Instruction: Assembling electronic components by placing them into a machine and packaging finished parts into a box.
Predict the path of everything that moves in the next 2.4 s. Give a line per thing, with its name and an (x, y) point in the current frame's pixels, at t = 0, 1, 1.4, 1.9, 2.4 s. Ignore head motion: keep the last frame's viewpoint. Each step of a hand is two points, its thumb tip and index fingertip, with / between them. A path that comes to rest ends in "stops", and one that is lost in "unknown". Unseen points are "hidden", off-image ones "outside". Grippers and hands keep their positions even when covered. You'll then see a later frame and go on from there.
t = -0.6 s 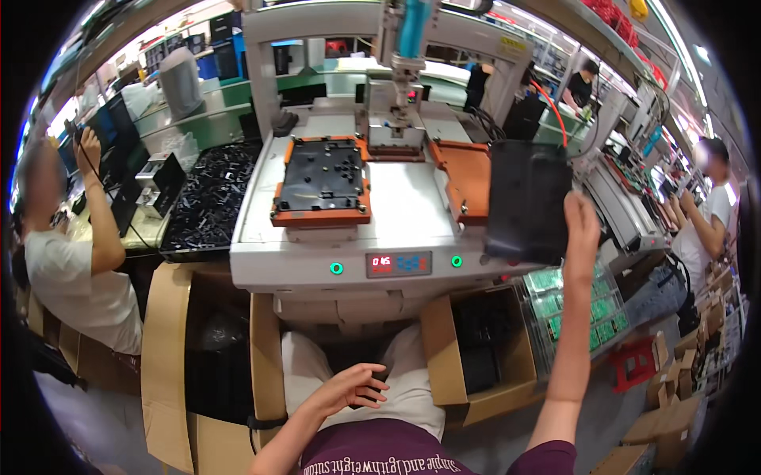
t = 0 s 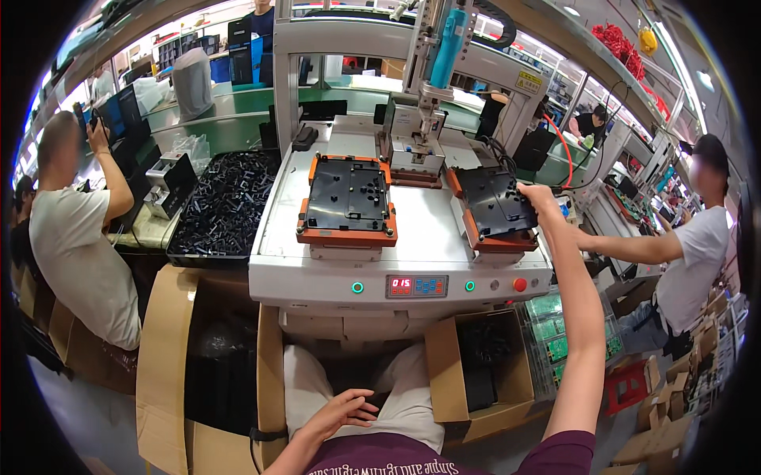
right hand: (516, 183)/(517, 192) (531, 234)/(534, 236) (533, 235)/(532, 232) (478, 268)/(484, 252) (473, 291)/(481, 275)

